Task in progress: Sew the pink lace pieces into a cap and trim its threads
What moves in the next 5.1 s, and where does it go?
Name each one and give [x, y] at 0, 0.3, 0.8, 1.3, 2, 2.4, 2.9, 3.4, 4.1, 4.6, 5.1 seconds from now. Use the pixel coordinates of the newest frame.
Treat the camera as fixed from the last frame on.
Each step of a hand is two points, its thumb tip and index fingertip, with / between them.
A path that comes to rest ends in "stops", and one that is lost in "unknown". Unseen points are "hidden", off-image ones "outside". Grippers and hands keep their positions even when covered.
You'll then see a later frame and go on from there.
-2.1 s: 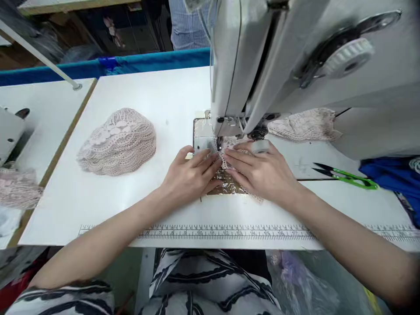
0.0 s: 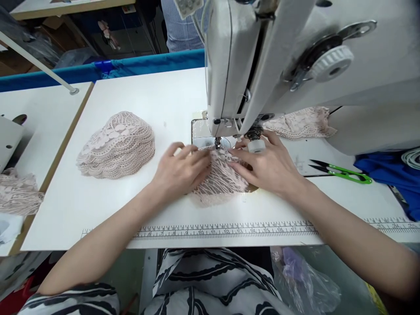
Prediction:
pink lace piece: [218, 176] [205, 157] [196, 148] [196, 146] [194, 148] [194, 148] [196, 149] [194, 149] [193, 147] [192, 144] [191, 143]
left hand: [209, 166]/[212, 156] [209, 163]/[207, 144] [218, 175]/[219, 157] [219, 174]/[220, 156] [208, 174]/[210, 172] [218, 177]/[214, 162] [218, 158]/[217, 152] [208, 170]/[218, 160] [208, 168]/[218, 159] [207, 164]/[217, 154] [212, 171]/[219, 162]
right hand: [231, 159]/[229, 153] [224, 172]/[219, 164] [225, 171]/[220, 160] [226, 169]/[220, 159] [230, 168]/[219, 161] [228, 161]/[220, 164] [225, 151]/[220, 149] [229, 169]/[221, 171] [230, 165]/[223, 167] [227, 161]/[221, 164] [226, 165]/[218, 162]

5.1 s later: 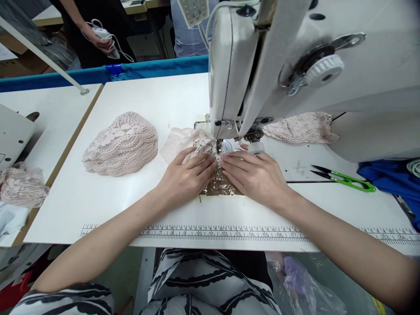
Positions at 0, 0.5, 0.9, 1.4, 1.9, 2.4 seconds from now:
pink lace piece: [193, 144] [192, 141] [191, 141] [192, 138] [190, 137] [189, 188]
left hand: [212, 172]/[219, 164] [211, 167]/[217, 157] [212, 170]/[217, 161] [213, 168]/[216, 154] [202, 156]/[202, 148] [187, 158]/[182, 168]
right hand: [227, 167]/[219, 163] [226, 163]/[220, 158] [236, 159]/[221, 157] [234, 158]/[221, 153] [236, 158]/[225, 153] [194, 204]/[191, 182]

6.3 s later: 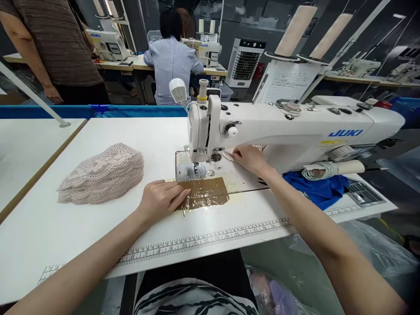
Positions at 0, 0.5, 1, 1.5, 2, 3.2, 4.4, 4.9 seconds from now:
pink lace piece: [231, 155] [214, 199] [189, 243] [191, 231] [197, 216] [197, 208] stops
left hand: [187, 189]/[177, 198] [203, 213]/[210, 187] [212, 222]/[193, 229] [202, 207]/[184, 204] [201, 191]/[197, 191] [195, 187]/[198, 185] stops
right hand: [237, 154]/[236, 160] [225, 194]/[225, 203] [222, 220]/[219, 207] [197, 203]/[206, 201] [198, 186]/[203, 191] [204, 189]/[202, 184] [205, 192]/[204, 189] [205, 188]/[204, 188]

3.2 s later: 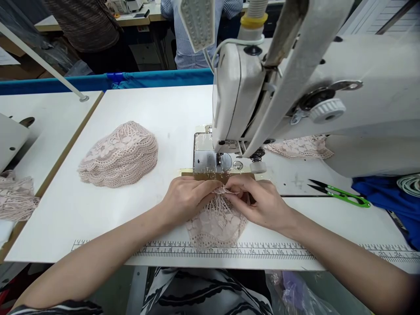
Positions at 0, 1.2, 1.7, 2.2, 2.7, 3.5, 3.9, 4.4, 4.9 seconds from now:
pink lace piece: [217, 219] [218, 224] [217, 223] [217, 224] [209, 232] [222, 202] [224, 198] [224, 195] [225, 193]
left hand: [216, 188]/[220, 185] [217, 190]/[223, 187] [217, 193]/[220, 187] [216, 193]/[222, 191] [218, 199]/[218, 202] [221, 191]/[222, 177] [223, 194]/[222, 172] [225, 193]/[222, 171] [226, 189]/[222, 168]
right hand: [229, 193]/[226, 187] [229, 196]/[229, 195] [230, 193]/[229, 194] [233, 202]/[229, 212] [225, 195]/[228, 201] [231, 170]/[229, 169] [230, 173]/[228, 169] [229, 170]/[228, 165] [229, 169]/[228, 162]

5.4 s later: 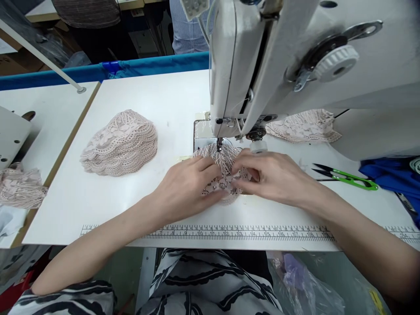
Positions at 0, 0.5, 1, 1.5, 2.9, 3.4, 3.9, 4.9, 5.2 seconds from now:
pink lace piece: [222, 171] [223, 167] [223, 155] [222, 152] [221, 165] [220, 165] [221, 157] [221, 150] [220, 147]
left hand: [223, 192]/[217, 176] [206, 170]/[213, 178] [215, 161]/[208, 164] [211, 156]/[205, 162] [222, 178]/[209, 184] [216, 184]/[223, 175] [214, 176]/[224, 168] [213, 160]/[219, 155] [216, 151]/[218, 160]
right hand: [236, 176]/[233, 173] [232, 187]/[230, 178] [242, 151]/[234, 153] [237, 148]/[233, 153] [235, 170]/[230, 174] [234, 174]/[227, 179] [236, 167]/[229, 173] [235, 153]/[223, 155] [229, 150]/[225, 155]

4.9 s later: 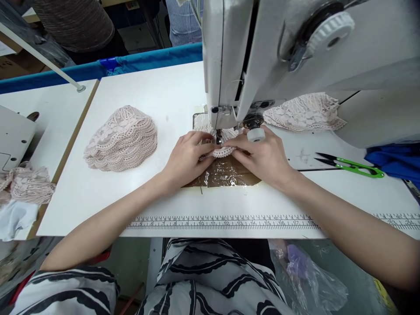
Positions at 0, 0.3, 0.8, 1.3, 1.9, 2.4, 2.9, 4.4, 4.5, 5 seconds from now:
pink lace piece: [220, 143] [220, 139] [218, 145] [215, 142] [213, 137] [210, 135] [208, 133] [210, 169] [214, 169] [222, 170]
left hand: [213, 153]/[219, 148] [215, 144]/[219, 153] [212, 162]/[222, 159] [212, 168]/[223, 159] [211, 155]/[221, 148] [215, 166]/[222, 156] [216, 164]/[221, 151] [206, 153]/[211, 150] [207, 154]/[216, 149] [218, 165]/[222, 149]
right hand: [235, 145]/[223, 147] [229, 142]/[225, 147] [230, 155]/[224, 159] [231, 158]/[224, 160] [228, 149]/[224, 149] [228, 158]/[222, 154] [228, 155]/[221, 149] [218, 169]/[211, 166] [223, 164]/[216, 166] [229, 157]/[226, 151]

